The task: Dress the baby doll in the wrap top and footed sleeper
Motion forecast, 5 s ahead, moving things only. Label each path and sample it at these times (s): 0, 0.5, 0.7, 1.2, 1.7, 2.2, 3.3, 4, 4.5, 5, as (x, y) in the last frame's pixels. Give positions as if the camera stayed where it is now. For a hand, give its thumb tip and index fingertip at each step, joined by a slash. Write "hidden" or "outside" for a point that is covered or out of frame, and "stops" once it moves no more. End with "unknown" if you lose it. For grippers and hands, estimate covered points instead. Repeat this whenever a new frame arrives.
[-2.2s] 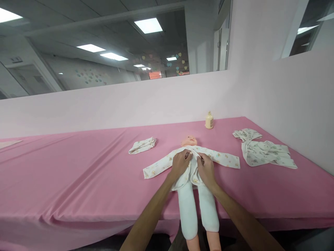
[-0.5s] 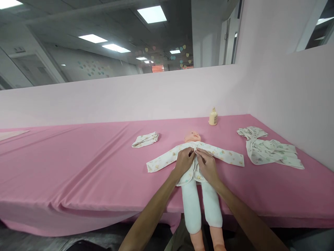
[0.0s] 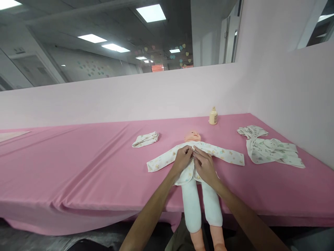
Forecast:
left hand: (192, 149)/(193, 154) (192, 148)/(193, 154) (193, 148)/(192, 153) (192, 163)/(193, 160) (183, 165)/(189, 166) (190, 162)/(194, 161) (193, 165)/(197, 160) (194, 164)/(198, 165) stops
right hand: (196, 158)/(189, 151) (195, 159)/(191, 148) (194, 159)/(191, 148) (199, 156)/(198, 151) (201, 164)/(196, 159) (201, 162)/(198, 164) (202, 163)/(196, 166) (201, 163)/(198, 161) stops

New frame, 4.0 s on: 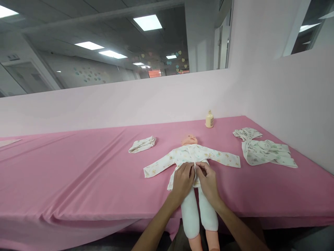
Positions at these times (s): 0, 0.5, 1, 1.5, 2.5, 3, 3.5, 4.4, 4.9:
left hand: (191, 168)/(195, 169) (193, 168)/(195, 171) (192, 168)/(194, 170) (192, 169)/(195, 171) (191, 165)/(192, 174) (190, 165)/(189, 174) (190, 165)/(191, 172) (186, 185)/(190, 182) (181, 193)/(186, 181)
right hand: (197, 166)/(195, 164) (198, 166)/(195, 164) (198, 166)/(195, 164) (197, 167)/(195, 167) (196, 168)/(192, 163) (193, 170)/(189, 166) (195, 171)/(189, 166) (196, 184)/(192, 186) (206, 191)/(196, 180)

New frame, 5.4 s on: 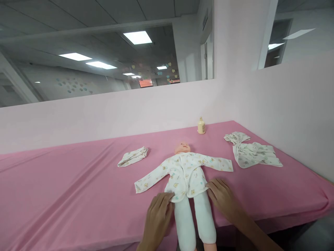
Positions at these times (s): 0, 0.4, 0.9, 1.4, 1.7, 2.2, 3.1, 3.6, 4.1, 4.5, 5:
white printed wrap top: (185, 169) (185, 161) (186, 160) (186, 161) (185, 161) (184, 162) (187, 161) (187, 160) (193, 162) stops
white printed baby pants: (133, 157) (133, 157) (133, 157) (133, 157) (133, 157) (133, 157) (133, 157) (133, 157) (132, 156) (133, 156) (146, 179)
left hand: (168, 203)/(173, 196) (165, 161)/(167, 165) (168, 182)/(169, 185) (167, 187)/(169, 185) (164, 189)/(169, 184) (166, 174)/(170, 170) (168, 175)/(172, 159) (164, 170)/(171, 156) (144, 159)/(141, 153) (142, 157)/(143, 155) (126, 167)/(130, 166)

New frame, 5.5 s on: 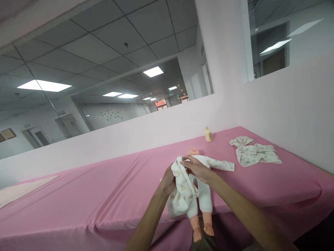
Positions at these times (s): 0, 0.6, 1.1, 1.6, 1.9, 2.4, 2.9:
white printed baby pants: (182, 188) (185, 193) (181, 175) (190, 173) (194, 169) (209, 173) (209, 166)
left hand: (182, 163)/(183, 163) (184, 176)/(185, 169) (157, 147)/(161, 146) (183, 136)/(186, 137) (185, 147)/(189, 146) (191, 135)/(188, 140) (199, 128)/(207, 129)
right hand: (181, 162)/(181, 163) (180, 165)/(183, 169) (208, 150)/(209, 155) (191, 147)/(190, 142) (199, 138)/(203, 141) (209, 137)/(211, 139) (199, 130)/(202, 131)

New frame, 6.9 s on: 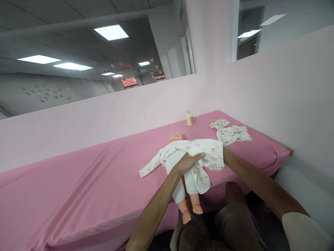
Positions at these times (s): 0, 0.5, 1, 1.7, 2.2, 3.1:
white printed baby pants: (205, 159) (198, 159) (195, 170) (157, 162) (157, 177) (156, 209)
baby doll: (180, 162) (180, 162) (180, 162) (180, 162) (180, 162) (168, 164)
left hand: (205, 154)/(209, 152) (191, 148)/(195, 147) (192, 160)/(196, 157) (114, 154)/(121, 142) unknown

